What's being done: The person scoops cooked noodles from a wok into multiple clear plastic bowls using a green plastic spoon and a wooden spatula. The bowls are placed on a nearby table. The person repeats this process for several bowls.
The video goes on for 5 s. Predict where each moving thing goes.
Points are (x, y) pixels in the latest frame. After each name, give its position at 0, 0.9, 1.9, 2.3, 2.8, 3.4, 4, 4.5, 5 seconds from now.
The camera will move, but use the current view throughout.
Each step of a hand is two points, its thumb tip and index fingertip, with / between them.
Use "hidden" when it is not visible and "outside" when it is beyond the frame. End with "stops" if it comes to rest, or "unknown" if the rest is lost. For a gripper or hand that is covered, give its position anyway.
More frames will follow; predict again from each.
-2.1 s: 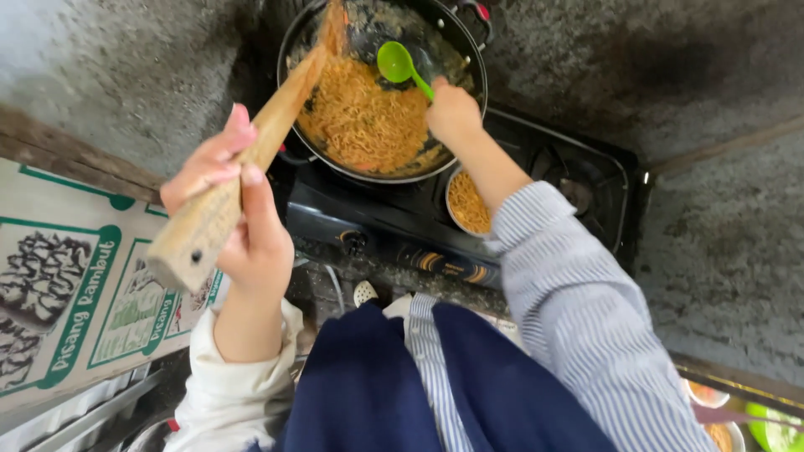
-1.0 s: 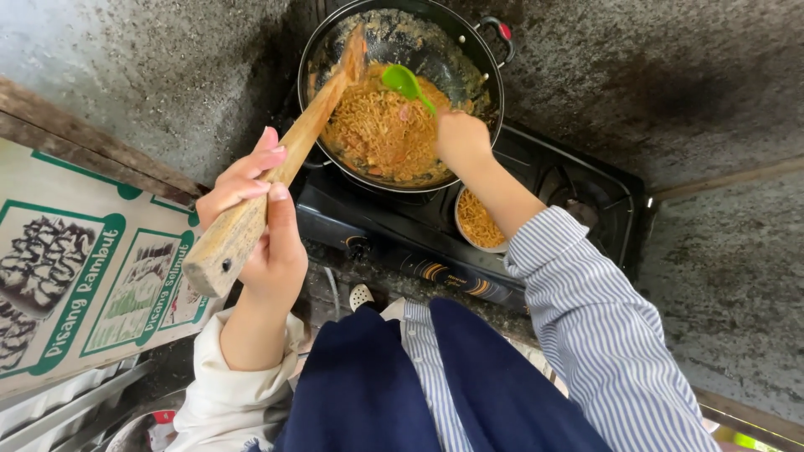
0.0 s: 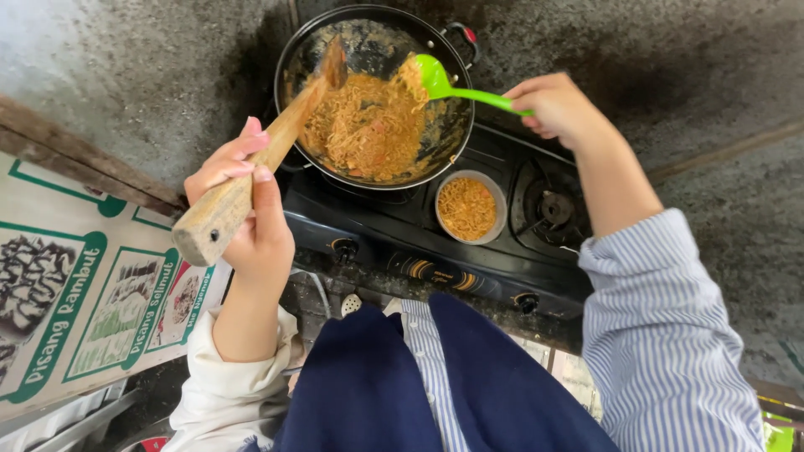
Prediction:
wooden spatula: (276, 138) (342, 141) (381, 195) (385, 193) (370, 219) stops
green plastic spoon: (467, 93) (505, 216) (420, 186) stops
clear plastic bowl: (471, 207) (471, 207) (471, 207) (459, 209) (476, 255) (570, 405) outside (625, 442) (617, 423)
left hand: (255, 169)/(246, 172) (326, 159)/(318, 159) (382, 280)/(389, 277) (377, 284)/(392, 277) (346, 298)/(347, 292) (525, 373)/(527, 372) (603, 447)/(594, 433) (600, 428)/(592, 416) (593, 414)/(586, 401)
right hand: (515, 107)/(500, 105) (536, 270)/(524, 248) (498, 216)/(511, 202) (474, 240)/(481, 227) (492, 293)/(492, 268) outside/(594, 427) outside outside outside

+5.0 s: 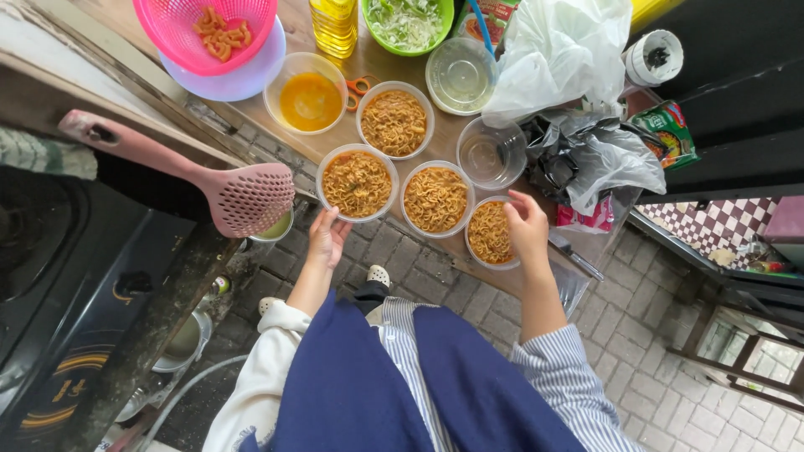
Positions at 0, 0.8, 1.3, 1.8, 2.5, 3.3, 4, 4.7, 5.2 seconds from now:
clear plastic bowl: (357, 182) (366, 168) (371, 157) (373, 154) (302, 183) hidden hidden hidden hidden
clear plastic bowl: (491, 152) (507, 142) (512, 146) (509, 151) (367, 207) outside outside outside outside
left hand: (337, 207)/(333, 199) (342, 187)/(335, 178) (348, 174)/(338, 168) (350, 170)/(339, 164) (277, 271)/(309, 227) outside outside outside outside
right hand: (506, 206)/(509, 190) (522, 184)/(515, 179) (523, 192)/(518, 186) (520, 201)/(517, 193) (425, 226)/(419, 232) outside outside outside outside

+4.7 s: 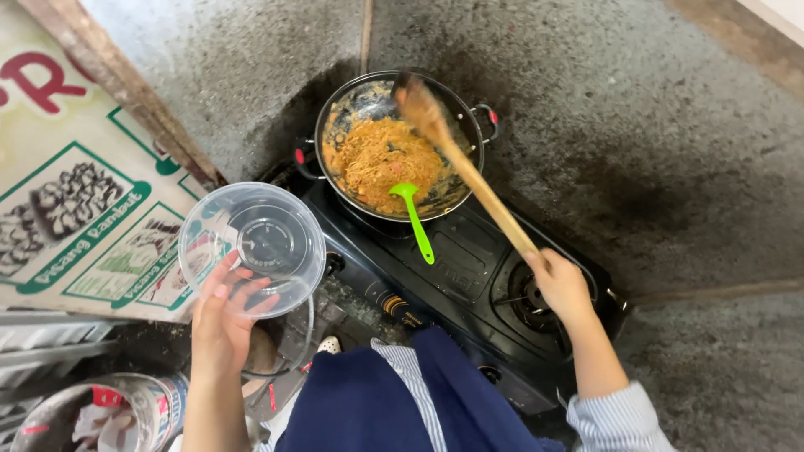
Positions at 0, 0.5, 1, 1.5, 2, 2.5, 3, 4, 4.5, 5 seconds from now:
wooden spatula: (477, 186) (471, 201) (481, 173) (466, 159) (453, 149) stops
green plastic spoon: (415, 221) (415, 221) (415, 221) (415, 221) (414, 168) (404, 162) (434, 171) (391, 189) (388, 172) (421, 147)
clear plastic bowl: (251, 250) (240, 252) (234, 263) (241, 272) (284, 248) (295, 274) (306, 248) (256, 219) (251, 209) (294, 153)
left hand: (224, 287)/(235, 255) (210, 294)/(221, 258) (205, 305)/(217, 271) (213, 313)/(222, 282) (267, 284)/(263, 264) (275, 303)/(273, 285) (282, 273)/(279, 257) (218, 236)/(231, 224) (211, 224)/(227, 217) (275, 171)/(259, 161)
right hand: (529, 253)/(535, 277) (520, 278)/(535, 295) (512, 220)/(512, 250) (509, 198)/(516, 193) (446, 193)/(448, 186) (451, 166)/(434, 160) (450, 201)/(454, 196) (413, 202)/(414, 195) (408, 182)/(410, 180) (453, 158)/(455, 155)

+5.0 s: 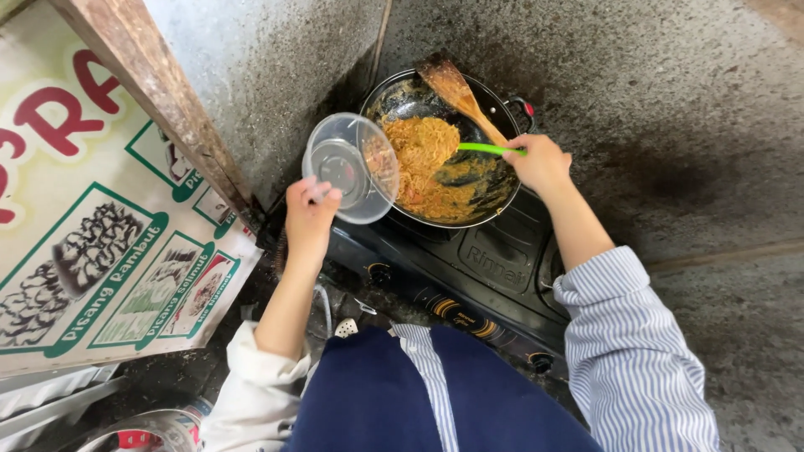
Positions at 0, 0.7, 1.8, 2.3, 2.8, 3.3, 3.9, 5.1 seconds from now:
green plastic spoon: (472, 147) (542, 87) (514, 116) (475, 159) (421, 184) (461, 154) (540, 98) (543, 102)
clear plastic bowl: (350, 168) (403, 126) (448, 127) (358, 140) (320, 201) (337, 179) (399, 137) (433, 114)
left hand: (338, 191)/(311, 180) (419, 137)/(386, 132) (420, 125)/(413, 140) (332, 154)/(332, 158) (289, 223)/(291, 224) (312, 200)/(309, 202) (387, 151)/(377, 158) (407, 119)/(404, 133)
right hand: (504, 155)/(504, 151) (592, 94)/(586, 94) (583, 141)/(566, 142) (504, 195)/(507, 183) (434, 193)/(433, 191) (493, 169)/(492, 165) (599, 109)/(594, 110) (584, 146)/(593, 138)

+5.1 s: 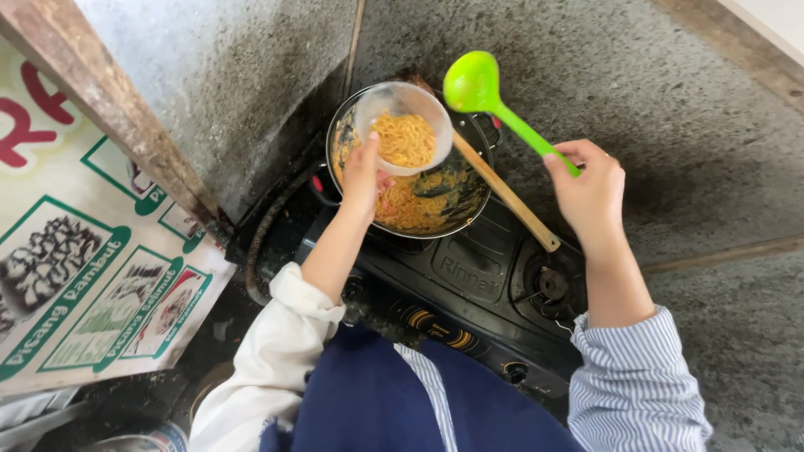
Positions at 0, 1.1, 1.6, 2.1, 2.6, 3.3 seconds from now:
green plastic spoon: (509, 117) (384, 144) (411, 140) (441, 153) (463, 174) (413, 209)
clear plastic bowl: (403, 128) (281, 257) (291, 260) (307, 260) (308, 266) (312, 245)
left hand: (376, 133)/(375, 147) (241, 277)/(258, 275) (253, 280)/(267, 279) (274, 277)/(284, 278) (271, 276)/(279, 278) (278, 266)/(278, 260)
right hand: (548, 159)/(556, 152) (413, 181)/(407, 167) (444, 174)/(438, 164) (481, 183)/(484, 170) (503, 198)/(499, 195) (443, 218)/(441, 216)

